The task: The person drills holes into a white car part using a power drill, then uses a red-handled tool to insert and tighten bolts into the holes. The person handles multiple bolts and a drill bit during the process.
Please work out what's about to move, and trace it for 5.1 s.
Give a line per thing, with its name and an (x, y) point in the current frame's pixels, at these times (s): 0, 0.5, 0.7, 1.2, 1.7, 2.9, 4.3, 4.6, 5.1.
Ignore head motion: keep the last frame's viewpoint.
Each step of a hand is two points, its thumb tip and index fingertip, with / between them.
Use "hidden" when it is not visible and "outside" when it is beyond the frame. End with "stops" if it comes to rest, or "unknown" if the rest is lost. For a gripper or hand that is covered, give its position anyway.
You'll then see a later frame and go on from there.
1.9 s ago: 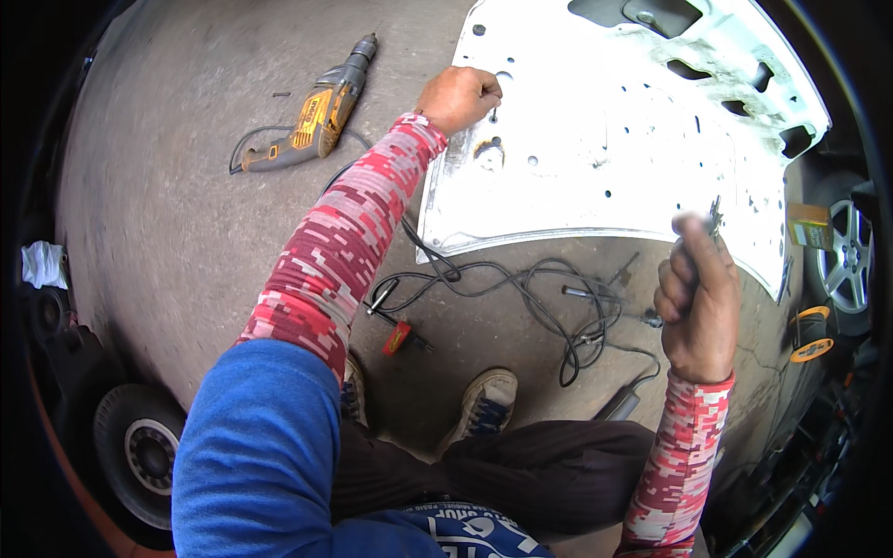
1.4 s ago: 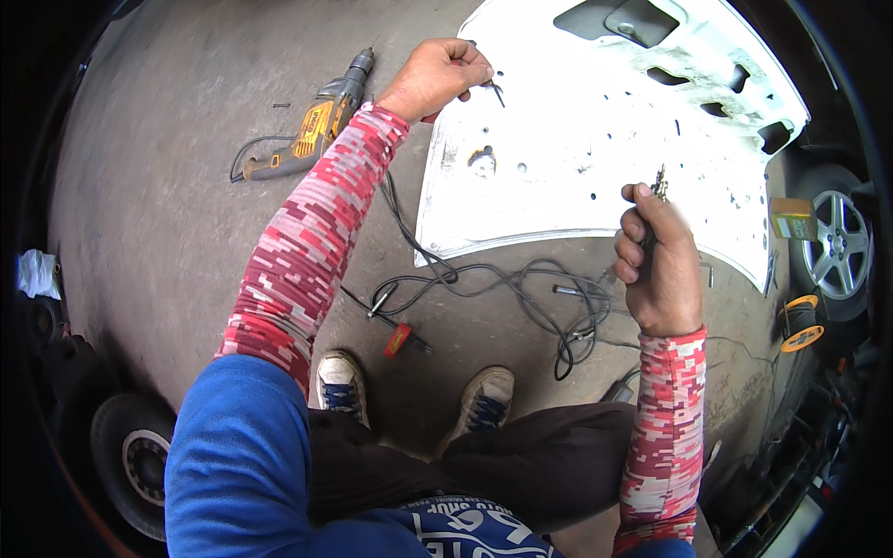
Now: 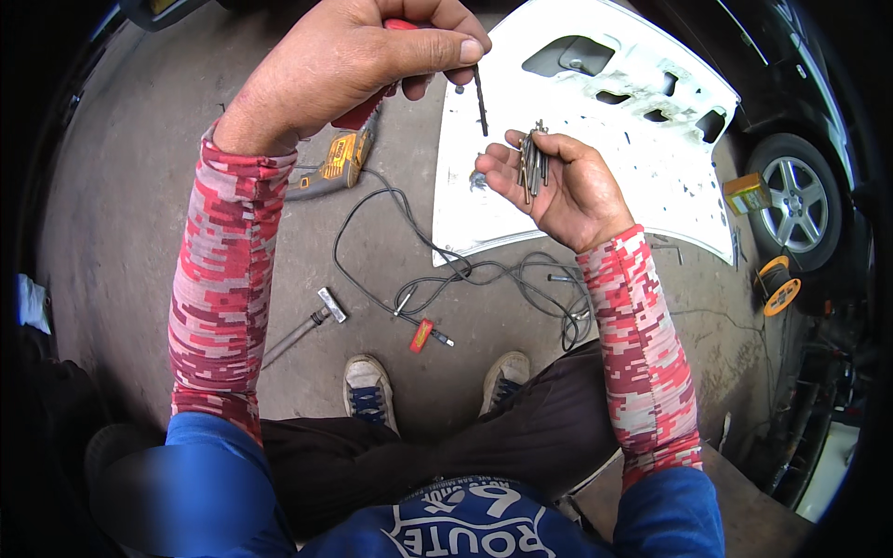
single dark drill bit: (480, 99) (489, 144) (478, 151) (463, 165) (470, 181) (531, 92) (467, 28) (485, 39) (498, 49)
bunch of metal drill bits: (533, 163) (508, 171) (505, 173) (492, 182) (493, 179) (498, 162) (485, 167) (481, 161) (483, 170)
red plastic drill bit case: (366, 98) (441, 79) (439, 85) (376, 161) hidden (444, 78) (440, 87) (457, 95) (443, 95)
left hand: (495, 49)/(484, 51) (507, 102)/(487, 106) (498, 106)/(465, 117) (483, 120)/(460, 130) (469, 151)/(463, 141) (517, 74)/(526, 68) (436, 12)/(439, 13) (452, 24)/(456, 30) (471, 25)/(471, 38)
right hand: (542, 134)/(509, 137) (520, 144)/(472, 148) (520, 150)/(469, 149) (504, 158)/(452, 161) (481, 175)/(459, 161) (491, 152)/(477, 162) (478, 172)/(459, 175) (470, 160)/(453, 170) (479, 176)/(453, 172)

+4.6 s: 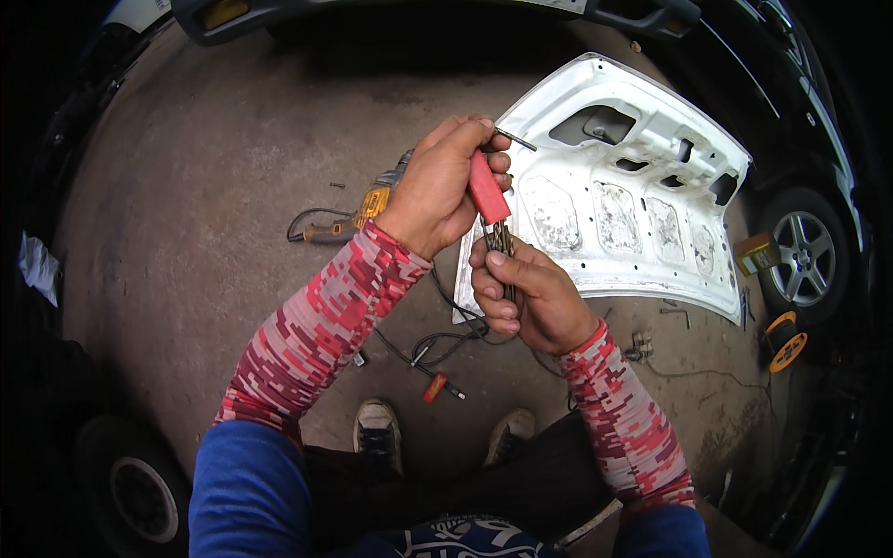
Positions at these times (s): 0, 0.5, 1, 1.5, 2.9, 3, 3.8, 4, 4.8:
single dark drill bit: (515, 138) (525, 150) (500, 137) (519, 167) hidden hidden hidden hidden hidden
bunch of metal drill bits: (502, 255) (503, 261) (505, 263) (507, 271) (571, 249) (580, 246) (616, 205) (658, 219) (651, 280)
red plastic drill bit case: (487, 190) (475, 190) (483, 190) (493, 216) (575, 246) (584, 243) (620, 203) (661, 217) (655, 273)
red case cap with yellow label: (435, 386) (435, 386) (435, 386) (435, 386) (435, 386) (435, 386) (435, 386) (435, 386) (568, 333)
left hand: (487, 121)/(490, 126) (504, 125)/(503, 137) (476, 126)/(481, 128) (497, 150)/(499, 155) (468, 168)/(473, 173) (480, 236)/(472, 235) (454, 343)/(437, 336) (458, 370)/(439, 359) (580, 291)/(583, 299)
right hand: (494, 254)/(479, 261) (500, 267)/(478, 260) (505, 237)/(485, 263) (519, 241)/(481, 258) (575, 229)/(556, 231) (586, 234)/(566, 230) (634, 194)/(620, 197) (667, 215)/(651, 215) (675, 263)/(658, 249)

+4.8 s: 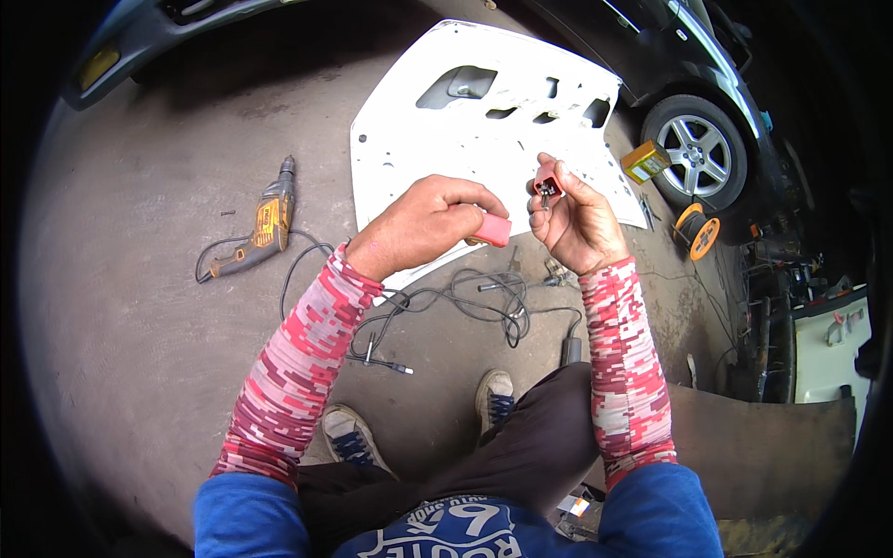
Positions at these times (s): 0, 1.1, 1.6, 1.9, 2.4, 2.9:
bunch of metal drill bits: (547, 188) hidden (458, 350) (458, 338) (517, 311) hidden
red plastic drill bit case: (548, 181) (465, 335) (458, 350) (460, 339) (516, 312) (512, 319)
red case cap with yellow label: (490, 229) hidden (452, 348) (465, 361) (516, 333) hidden
thick gray metal bit: (573, 225) (573, 225) (573, 225) (566, 229) (568, 266) (551, 297)
left hand: (485, 213)/(491, 222) (466, 339)/(462, 329) (458, 359)/(456, 338) (470, 344)/(455, 334) (519, 320)/(511, 309) (517, 327)/(510, 315)
right hand: (564, 166)/(544, 161) (560, 258)/(557, 262) (568, 233)/(568, 225) (566, 229)/(567, 224) (550, 276)/(549, 260) (530, 316)/(534, 288)

